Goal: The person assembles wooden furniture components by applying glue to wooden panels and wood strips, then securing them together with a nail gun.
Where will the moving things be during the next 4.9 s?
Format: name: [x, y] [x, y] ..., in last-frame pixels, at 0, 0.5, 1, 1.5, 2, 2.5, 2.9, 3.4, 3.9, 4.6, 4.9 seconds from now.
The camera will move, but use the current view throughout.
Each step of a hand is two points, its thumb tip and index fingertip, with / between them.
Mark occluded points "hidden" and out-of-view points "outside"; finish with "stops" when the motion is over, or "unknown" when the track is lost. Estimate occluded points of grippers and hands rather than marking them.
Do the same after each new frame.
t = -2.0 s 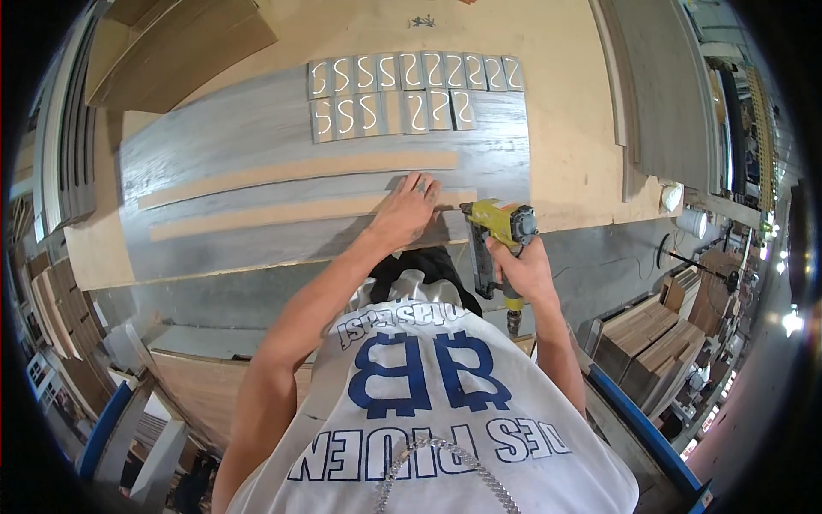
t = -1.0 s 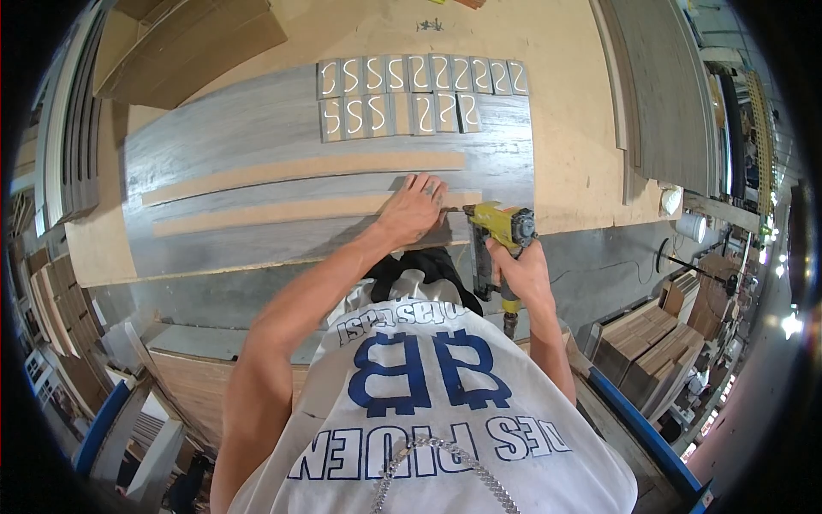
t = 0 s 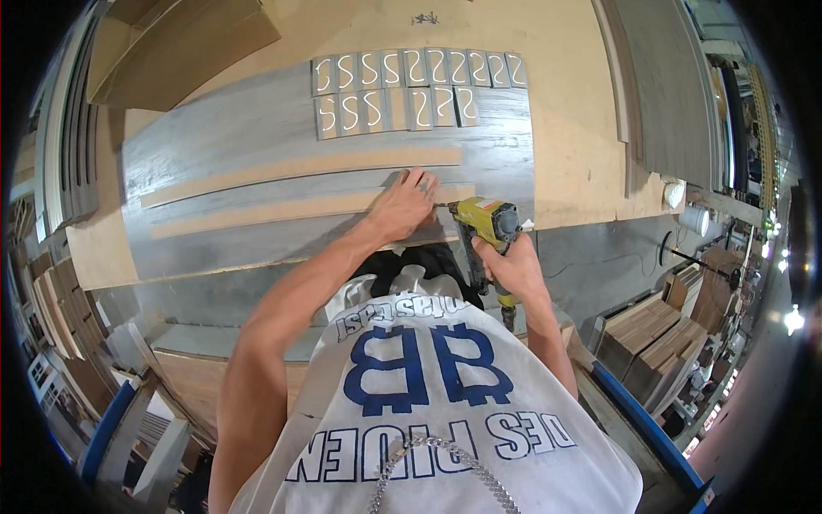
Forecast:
yellow pneumatic nail gun: [487, 230] [483, 226] [482, 224] [483, 209] [551, 164] [558, 161] stops
small grey block with glue: [467, 105] [467, 105] [467, 105] [467, 105] [467, 105] [466, 108] [477, 124] [476, 160] [473, 161] stops
left hand: [426, 213]/[430, 185] [432, 212]/[434, 181] [433, 214]/[433, 184] [435, 213]/[434, 184] [422, 173]/[418, 141] stops
right hand: [478, 242]/[482, 248] [472, 239]/[478, 246] [475, 233]/[480, 238] [471, 218]/[478, 229] [529, 170]/[551, 152] [462, 128]/[485, 108] [476, 151]/[492, 137] [468, 179]/[466, 153] [465, 177]/[462, 149] stops

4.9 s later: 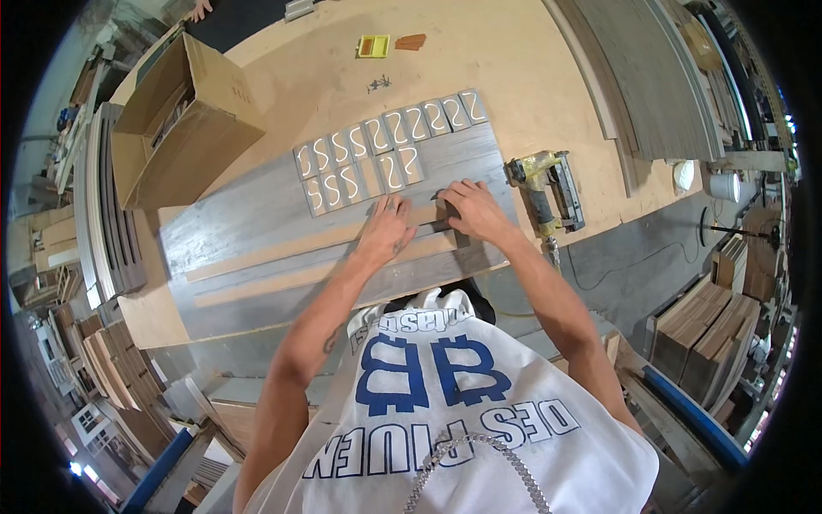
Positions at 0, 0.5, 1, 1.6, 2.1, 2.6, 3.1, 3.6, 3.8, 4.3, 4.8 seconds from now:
yellow pneumatic nail gun: [542, 182] [542, 182] [542, 182] [545, 178] [488, 231] [481, 230] [479, 225] [475, 217] [481, 225] [449, 237] [442, 239]
left hand: [414, 229]/[408, 202] [420, 231]/[416, 202] [415, 231]/[412, 202] [423, 231]/[418, 202] [430, 230]/[427, 204] [429, 228]/[427, 203] [430, 228]/[427, 205] [431, 231]/[428, 216] [416, 233]/[411, 207] stops
right hand: [453, 221]/[442, 198] [456, 227]/[458, 199] [439, 226]/[438, 208] [531, 191]/[555, 170] [482, 240]/[487, 239] [477, 238]/[483, 239] [474, 234]/[485, 236] [474, 223]/[485, 222] [476, 236]/[486, 235] [447, 248]/[461, 246] [441, 249]/[457, 245]

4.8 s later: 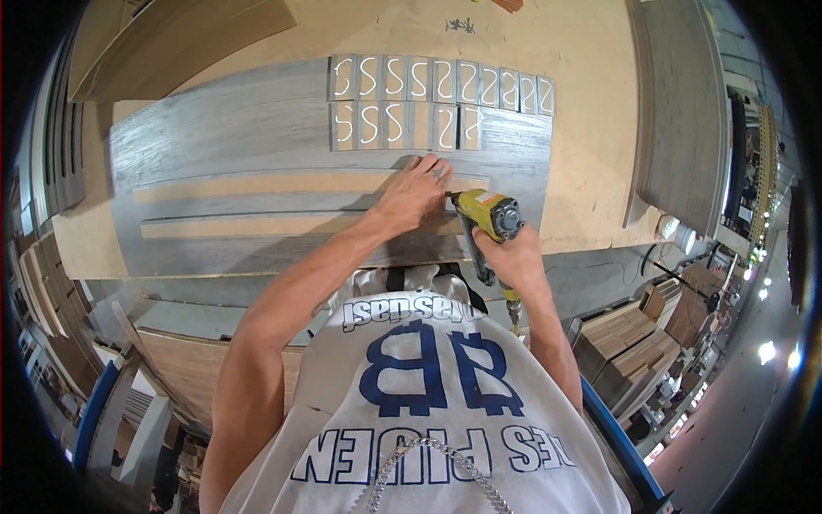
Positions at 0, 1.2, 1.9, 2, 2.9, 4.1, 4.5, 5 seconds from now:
yellow pneumatic nail gun: [487, 224] [558, 191] stops
long grey laminated wood strip: [310, 182] [301, 180] [350, 211] [353, 216] [322, 208] [343, 265] [320, 188] [310, 172]
small grey block with glue: hidden hidden [505, 266] [511, 277] [566, 295] [572, 368] [487, 204] [462, 183]
left hand: [439, 203]/[447, 170] [352, 231]/[341, 227] [450, 256]/[454, 235] [453, 268]/[456, 243] [499, 319]/[534, 243] [506, 346]/[517, 357] [460, 223]/[468, 188] [440, 199]/[447, 168]
right hand: [478, 231]/[487, 229] [468, 194]/[462, 165] [526, 266]/[498, 256] [532, 274]/[502, 269] [612, 318]/[554, 245] [566, 373]/[596, 375] [497, 223]/[505, 194] [466, 202]/[466, 174]

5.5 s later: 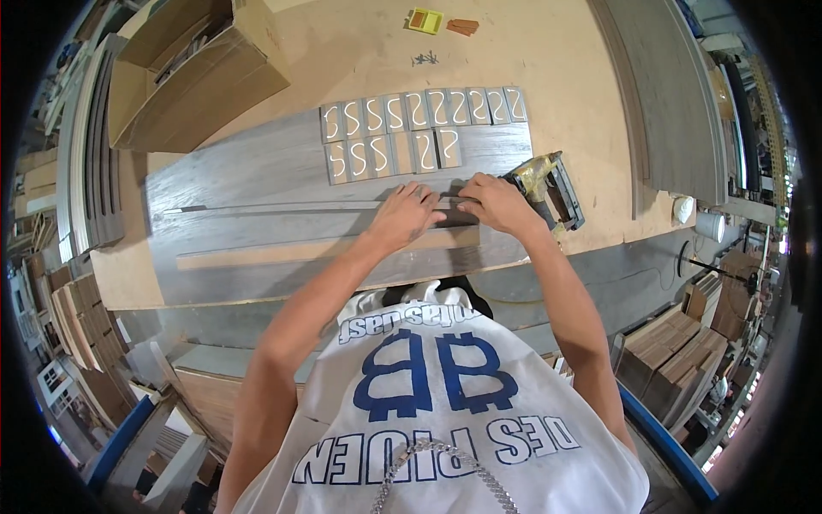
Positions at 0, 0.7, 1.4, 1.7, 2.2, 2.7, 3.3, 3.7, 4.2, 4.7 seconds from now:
long grey laminated wood strip: [327, 206] [315, 207] [312, 208] [319, 212] [322, 211] [298, 227] [280, 241] [280, 241] [280, 241] [302, 264]
long grey laminated wood strip: [327, 249] [327, 249] [327, 249] [327, 249] [327, 249] [327, 249] [285, 260] [291, 258] [306, 264] [309, 274]
small grey block with glue: [460, 194] [458, 199] [456, 205] [458, 208] [445, 203] [441, 200] hidden hidden hidden hidden
left hand: [441, 217]/[433, 200] [424, 215]/[418, 210] [424, 214]/[419, 208] [418, 227]/[425, 211] [421, 222]/[424, 194] [424, 221]/[420, 192] [179, 254]/[173, 263] [181, 262]/[182, 258] [195, 232]/[184, 237] [194, 265]/[187, 269]
right hand: [462, 208]/[463, 198] [451, 160]/[464, 138] [492, 155]/[500, 136] [449, 223]/[454, 199] [449, 223]/[446, 195] [458, 219]/[452, 190] [484, 212]/[493, 175] [513, 230]/[519, 223] [485, 224]/[505, 206] [506, 233]/[525, 230]

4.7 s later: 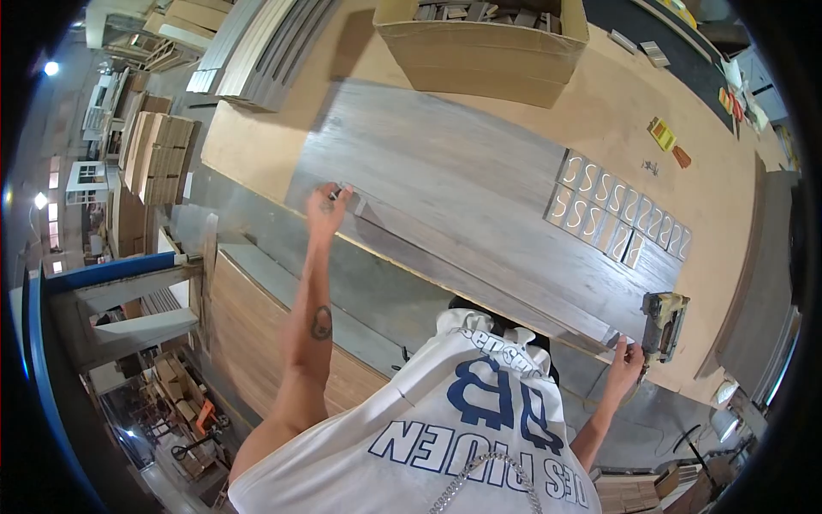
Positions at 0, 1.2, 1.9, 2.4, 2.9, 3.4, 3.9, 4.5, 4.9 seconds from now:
long grey laminated wood strip: [478, 266] [355, 167] [273, 7] [272, 8] [285, 2] [284, 4] stops
long grey laminated wood strip: [470, 276] [356, 172] [166, 109] [169, 109] [179, 95] [183, 90] [194, 75] [306, 10] [321, 6]
left hand: [350, 190]/[335, 188] [343, 203]/[368, 178] [159, 114]/[174, 111] [163, 113]/[174, 110] [168, 99]/[178, 95] [171, 96]/[181, 92] [174, 81]/[183, 80] [182, 85]/[192, 82] [182, 126]/[191, 124]
right hand: [623, 338]/[632, 343] [440, 354]/[461, 336] [246, 68]/[268, 61] [241, 66]/[260, 65] [247, 62]/[265, 64] [241, 65]/[261, 65] [220, 72]/[239, 58] [258, 34]/[284, 13] [272, 25]/[299, 9]

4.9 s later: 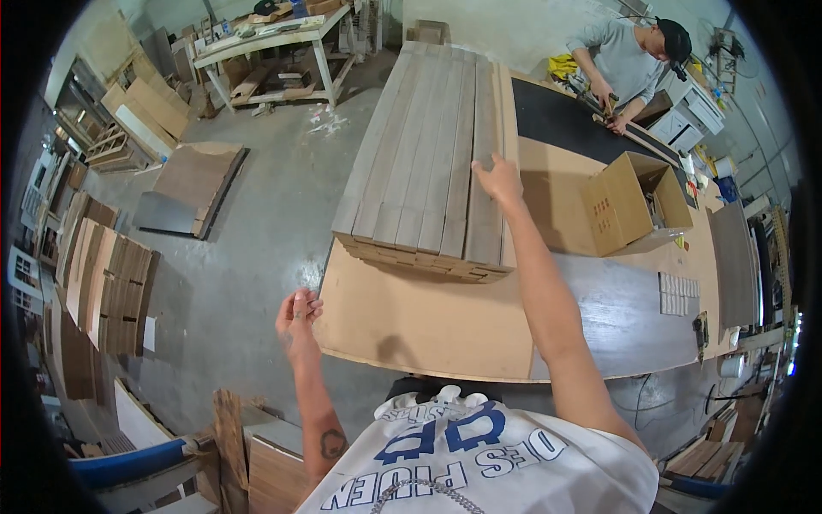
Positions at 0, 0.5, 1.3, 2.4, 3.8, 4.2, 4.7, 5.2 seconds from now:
left hand: [297, 293]/[305, 290] [325, 294]/[332, 292] [591, 378]/[578, 384] [548, 418]/[546, 421] [468, 307]/[476, 311] unknown
right hand: [474, 166]/[500, 157] [463, 269]/[478, 215] [594, 425]/[597, 416] [603, 407]/[601, 402] [471, 260]/[468, 221] [475, 260]/[469, 222] [472, 261]/[468, 213] [563, 275]/[555, 278]

